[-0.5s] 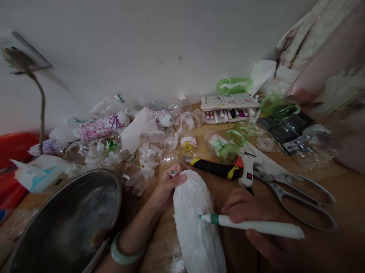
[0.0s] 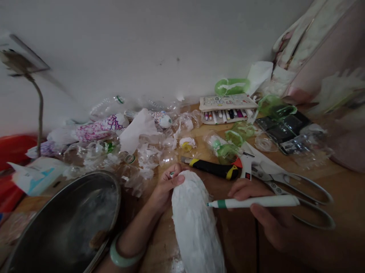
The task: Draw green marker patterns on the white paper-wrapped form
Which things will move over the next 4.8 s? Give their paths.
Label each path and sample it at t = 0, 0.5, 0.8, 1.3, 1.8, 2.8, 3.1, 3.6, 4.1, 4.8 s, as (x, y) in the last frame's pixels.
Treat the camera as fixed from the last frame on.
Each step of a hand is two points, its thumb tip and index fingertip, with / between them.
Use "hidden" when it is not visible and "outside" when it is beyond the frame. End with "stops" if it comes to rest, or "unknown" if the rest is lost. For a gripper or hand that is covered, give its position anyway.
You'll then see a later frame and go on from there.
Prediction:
green marker with white barrel: (253, 202) (247, 220) (252, 225) (247, 212) (256, 205) (250, 201) (250, 198) (250, 194) (252, 209) (256, 198)
left hand: (187, 177)/(174, 180) (177, 174)/(166, 180) (176, 177)/(167, 180) (175, 177)/(166, 180) (190, 173)/(179, 176) (194, 174)/(178, 178) (191, 175)/(177, 178) (187, 177)/(175, 177) (181, 180)/(172, 178) (178, 179)/(171, 177)
right hand: (253, 206)/(237, 201) (246, 232)/(227, 216) (246, 237)/(228, 226) (247, 215)/(232, 212) (254, 210)/(238, 205) (244, 204)/(233, 204) (243, 198)/(234, 200) (250, 193)/(238, 194) (252, 211)/(236, 212) (257, 198)/(241, 198)

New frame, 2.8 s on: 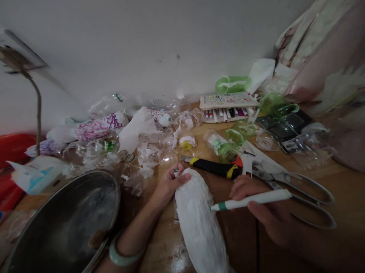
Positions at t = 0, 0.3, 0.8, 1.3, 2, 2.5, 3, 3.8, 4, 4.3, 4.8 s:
white paper-wrapped form: (199, 221) (198, 222) (197, 222) (194, 221) (195, 221) (191, 226) (190, 225) (191, 227) (190, 228) (192, 227) (193, 227)
green marker with white barrel: (251, 201) (250, 198) (251, 194) (253, 209) (256, 198) (252, 211) (247, 227) (251, 204) (256, 207) (253, 236) (251, 235)
marker cap: (176, 173) (174, 172) (172, 171) (169, 171) (167, 171) (168, 171) (169, 171) (170, 173) (166, 172) (166, 172) (169, 173)
left hand: (194, 173)/(178, 177) (191, 174)/(177, 177) (187, 177)/(174, 176) (181, 179)/(171, 178) (178, 179)/(171, 176) (176, 170)/(174, 173) (184, 174)/(173, 177) (185, 179)/(173, 178) (182, 176)/(171, 176) (178, 175)/(170, 175) (182, 177)/(174, 178)
right hand: (244, 204)/(234, 204) (244, 198)/(235, 199) (250, 192)/(239, 194) (252, 211)/(236, 212) (257, 198)/(241, 198) unknown

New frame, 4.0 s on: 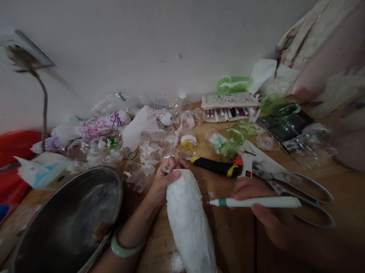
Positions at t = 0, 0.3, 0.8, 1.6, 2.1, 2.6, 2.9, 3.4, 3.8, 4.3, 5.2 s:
white paper-wrapped form: (190, 222) (192, 222) (194, 222) (195, 223) (200, 222) (201, 222) (201, 221) (204, 223) (204, 222) (205, 221) (210, 222)
green marker with white barrel: (254, 202) (251, 229) (249, 229) (250, 202) (260, 215) (249, 219) (249, 212) (261, 201) (258, 211) (262, 195) (259, 188)
marker cap: (168, 169) (167, 169) (171, 170) (174, 171) (171, 170) (175, 172) stops
left hand: (183, 172)/(172, 173) (179, 172)/(172, 172) (183, 174)/(175, 175) (192, 176)/(178, 175) (185, 173)/(176, 174) (192, 177)/(178, 177) (187, 180)/(176, 178) (186, 181)/(176, 179) (186, 180)/(176, 179) (186, 178)/(176, 178) (183, 180)/(174, 180)
right hand: (253, 205)/(236, 202) (248, 240)/(226, 225) (253, 233)/(231, 228) (248, 203)/(235, 203) (251, 220)/(235, 206) (242, 224)/(229, 218) (246, 215)/(233, 212) (258, 207)/(242, 204) (257, 216)/(239, 216) (262, 193)/(246, 193) (260, 186)/(246, 188)

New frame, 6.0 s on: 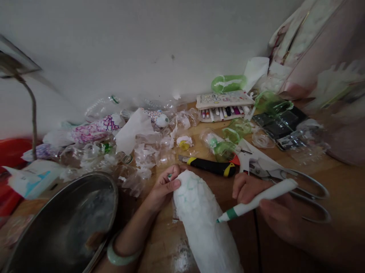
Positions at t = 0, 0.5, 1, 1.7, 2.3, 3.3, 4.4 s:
white paper-wrapped form: (205, 223) (202, 221) (201, 222) (199, 220) (199, 221) (198, 221) (197, 223)
green marker with white barrel: (257, 202) (255, 191) (258, 209) (250, 226) (258, 197) (258, 196) (250, 224)
right hand: (261, 200)/(244, 204) (259, 190)/(242, 191) (255, 214)/(237, 212) (253, 236)/(228, 228) (256, 198)/(241, 199) (256, 200)/(240, 199) (243, 234)/(229, 230)

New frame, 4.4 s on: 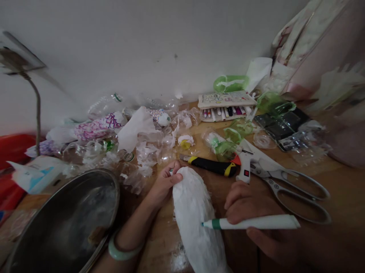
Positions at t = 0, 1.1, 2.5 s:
green marker with white barrel: (250, 223) (253, 227) (251, 235)
left hand: (184, 176)/(174, 176) (176, 172)/(170, 172) (180, 174)/(174, 174)
right hand: (243, 232)/(230, 228) (245, 232)/(231, 233) (237, 244)/(226, 242)

